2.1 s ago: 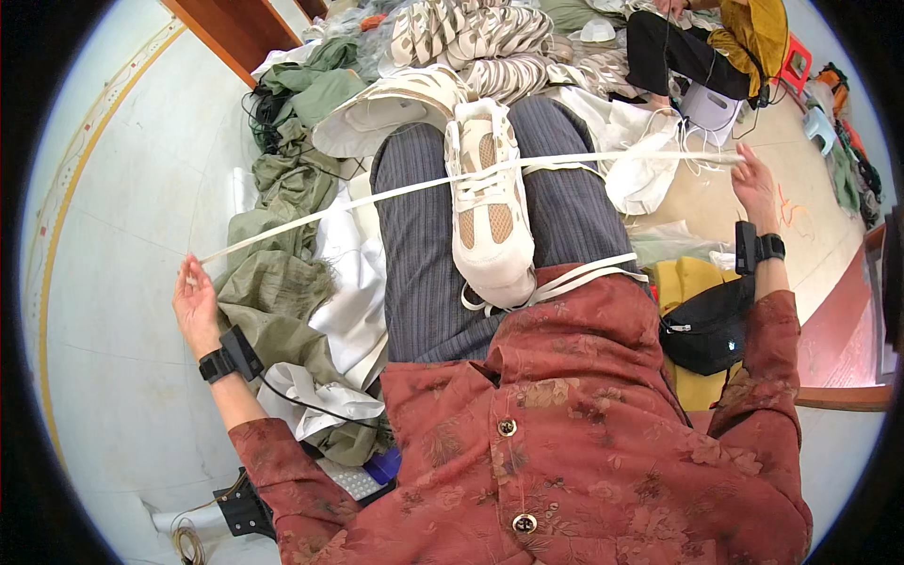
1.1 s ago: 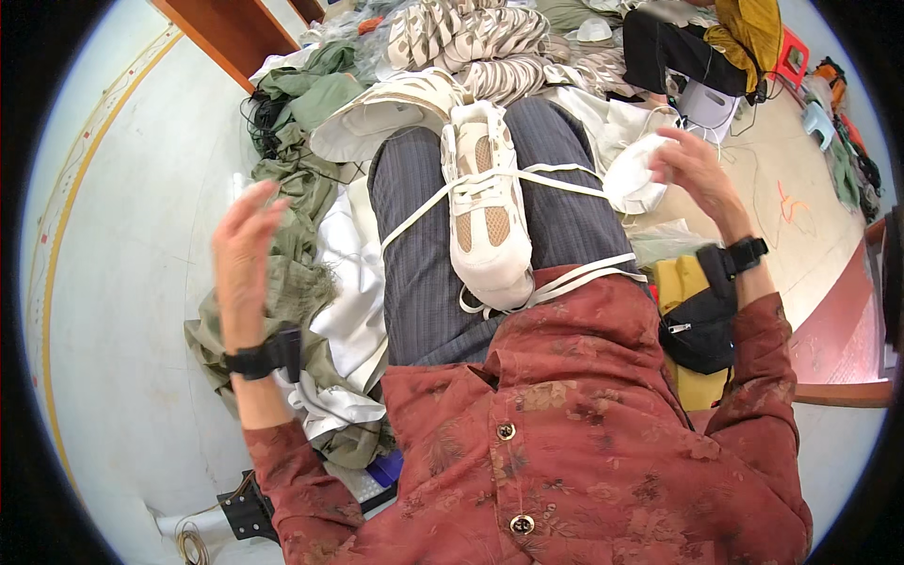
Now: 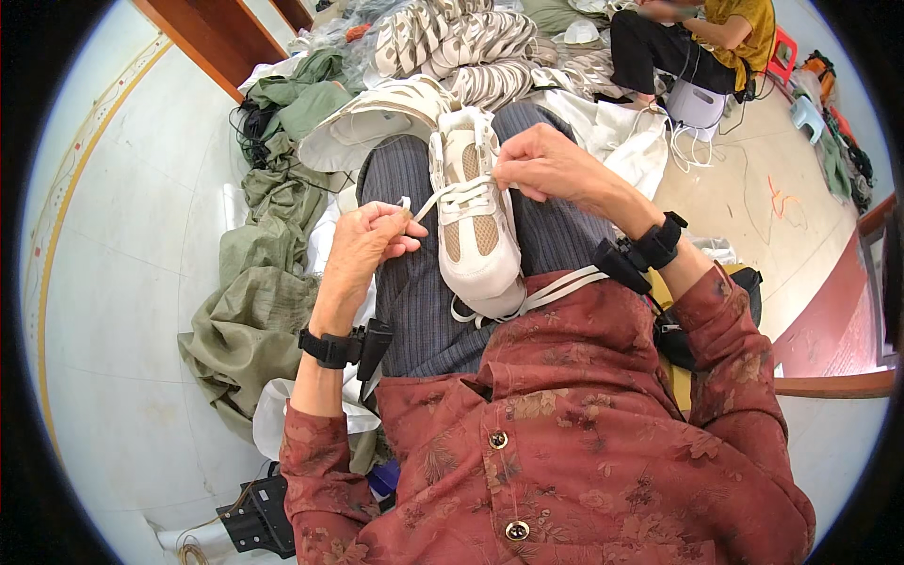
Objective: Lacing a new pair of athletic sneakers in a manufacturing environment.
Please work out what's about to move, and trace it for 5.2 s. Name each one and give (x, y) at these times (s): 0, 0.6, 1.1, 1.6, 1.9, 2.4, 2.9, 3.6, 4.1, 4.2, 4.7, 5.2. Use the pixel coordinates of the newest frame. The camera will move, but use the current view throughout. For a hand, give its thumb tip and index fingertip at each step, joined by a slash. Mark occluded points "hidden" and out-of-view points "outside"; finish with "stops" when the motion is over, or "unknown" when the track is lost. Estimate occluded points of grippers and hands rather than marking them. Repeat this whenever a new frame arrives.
white flat shoelace: (463, 191) (457, 194) (456, 195) (458, 196) (464, 205) (474, 203) (462, 210) (447, 214) (461, 213) (464, 205) stops
left hand: (405, 209)/(408, 217) (417, 190)/(424, 203) (416, 196)/(420, 211) (421, 193)/(426, 209) (430, 193)/(434, 204) (440, 191)/(437, 199) (421, 190)/(423, 200) (428, 197)/(428, 190) (424, 204)/(434, 212) (417, 200)/(429, 213) (424, 201)/(435, 219) (426, 196)/(438, 212)
right hand: (496, 174)/(502, 190) (494, 175)/(501, 182) (452, 168)/(446, 162) (458, 175)/(458, 165) (458, 186)/(456, 176) (463, 190)/(460, 180) (457, 188)/(444, 181) (438, 199)/(429, 195) (446, 178)/(444, 173) (460, 159)/(456, 156) (460, 185)/(457, 176) (458, 188)/(456, 178)

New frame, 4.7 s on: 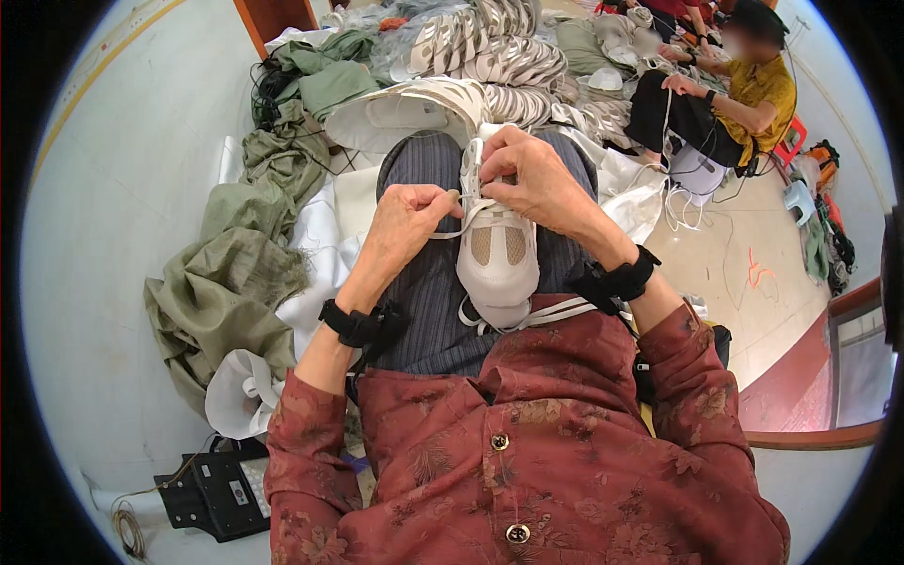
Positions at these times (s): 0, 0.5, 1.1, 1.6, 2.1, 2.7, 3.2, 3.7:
white flat shoelace: (483, 210) (483, 213) (492, 227) (487, 245) (484, 244) (474, 253) (476, 247) (480, 229)
white and beige sneaker: (496, 226) (496, 230) (502, 236) (496, 230) (493, 218) (488, 219) (489, 219) (489, 200)
left hand: (451, 199)/(455, 219) (457, 194)/(462, 213) (464, 202)/(461, 218) (461, 213)/(453, 224) (457, 218)/(448, 233) (452, 227)/(449, 244) (459, 230)/(450, 243) (459, 223)/(454, 227)
right hand: (492, 192)/(490, 183) (490, 194)/(489, 185) (495, 201)/(497, 189) (490, 227)/(484, 212) (484, 226)/(479, 213) (474, 235)/(471, 226) (472, 231)/(470, 228) (504, 211)/(500, 200)

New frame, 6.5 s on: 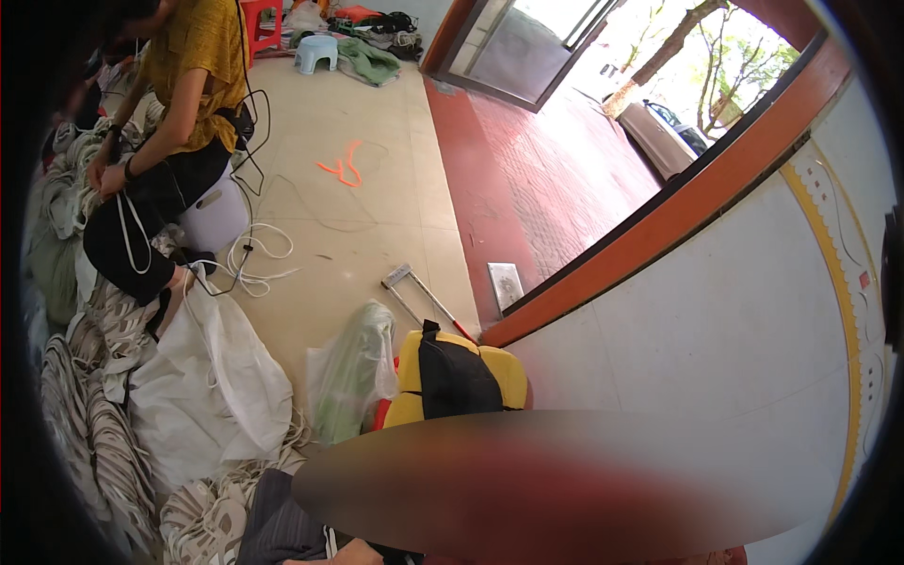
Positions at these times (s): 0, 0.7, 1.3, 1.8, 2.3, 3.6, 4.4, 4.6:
right hand: outside outside outside outside outside (153, 434)/(150, 434) (198, 284)/(181, 275) (189, 376)/(183, 370)

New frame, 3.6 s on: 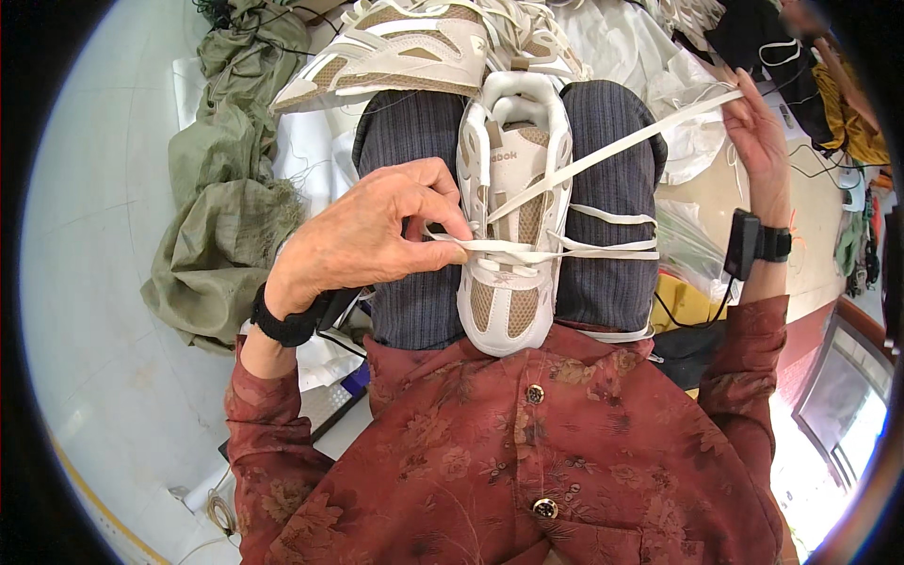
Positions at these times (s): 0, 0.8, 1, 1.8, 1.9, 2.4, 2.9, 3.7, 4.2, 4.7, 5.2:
white flat shoelace: (511, 249) (513, 248) (528, 249) (543, 254) (543, 255) (517, 251) (508, 242) (511, 237) (514, 234) (503, 239) (506, 238)
left hand: (459, 259)/(466, 241) (463, 243)/(475, 226) (487, 250)/(512, 237) (519, 234)/(531, 217) (522, 236)/(531, 222) (489, 211)/(500, 207) (261, 143)/(265, 136) (131, 287)/(136, 289) (120, 335)/(125, 338) (166, 234)/(164, 215) (434, 222)/(438, 241)
right hand: (744, 78)/(740, 72) (791, 140)/(791, 122) (759, 124)/(755, 115) (560, 235)/(567, 238) (559, 234)/(567, 235) (563, 263)/(575, 249) (576, 251)/(580, 236) (558, 257)/(554, 244) (572, 215)/(564, 204) (563, 230)/(560, 222) (563, 275)/(555, 264)

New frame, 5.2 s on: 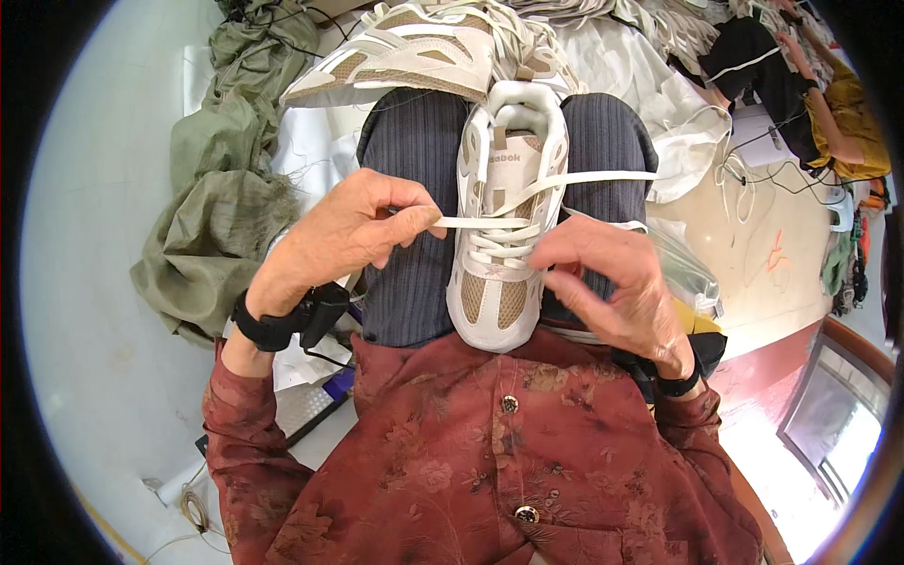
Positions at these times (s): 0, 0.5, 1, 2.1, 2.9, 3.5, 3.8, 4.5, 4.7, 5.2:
left hand: (434, 214)/(435, 235) (444, 106)/(428, 153) (296, 126)/(304, 149) (122, 284)/(122, 272) (441, 180)/(451, 193) (443, 239)/(452, 249) (439, 229)/(448, 245) (451, 213)/(448, 238) (454, 209)/(446, 232) (465, 203)/(446, 206)
right hand: (554, 268)/(547, 256) (534, 237)/(522, 204) (656, 187)/(631, 178) (807, 246)/(812, 225) (607, 194)/(601, 185) (572, 211)/(555, 206) (570, 229)/(554, 223) (563, 221)/(553, 215) (563, 222)/(555, 214) (570, 224)/(564, 208)

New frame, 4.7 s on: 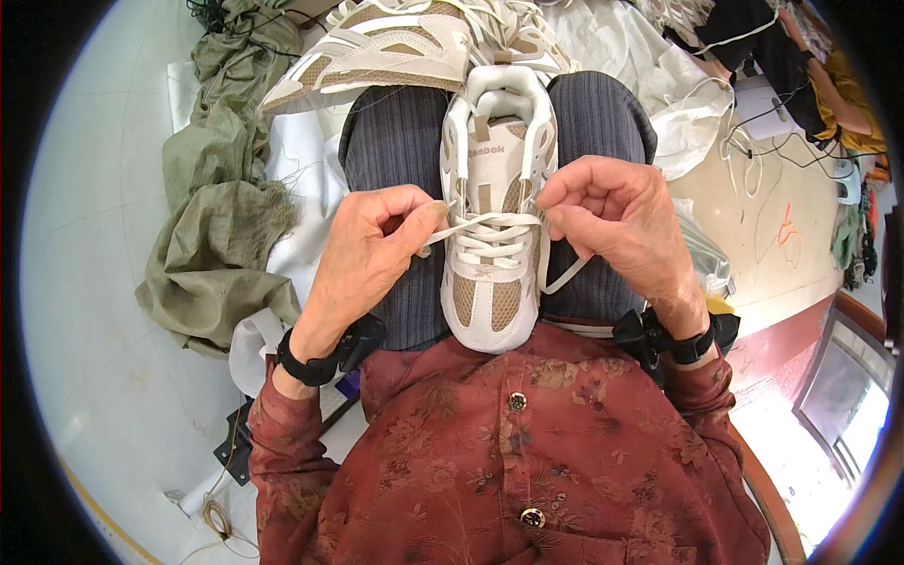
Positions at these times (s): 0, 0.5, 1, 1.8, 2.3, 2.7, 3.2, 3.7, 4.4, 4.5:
white flat shoelace: (492, 230) (494, 232) (492, 230) (486, 230) (489, 237) (489, 242) (494, 233) (485, 229) (473, 254) (481, 244)
left hand: (439, 209)/(434, 232) (450, 201)/(431, 205) (435, 206)/(431, 208) (438, 202)/(467, 176) (460, 196)/(445, 190) (469, 190)/(451, 181) (475, 187)/(480, 175) (452, 77)/(480, 107) outside outside
right hand: (556, 215)/(546, 206) (563, 217)/(555, 199) (562, 201)/(556, 178) (540, 217)/(527, 185) (524, 204)/(527, 197) (505, 189)/(503, 183) (519, 177)/(520, 175) (470, 62)/(492, 89) (448, 196)/(445, 199) (439, 148)/(432, 167)

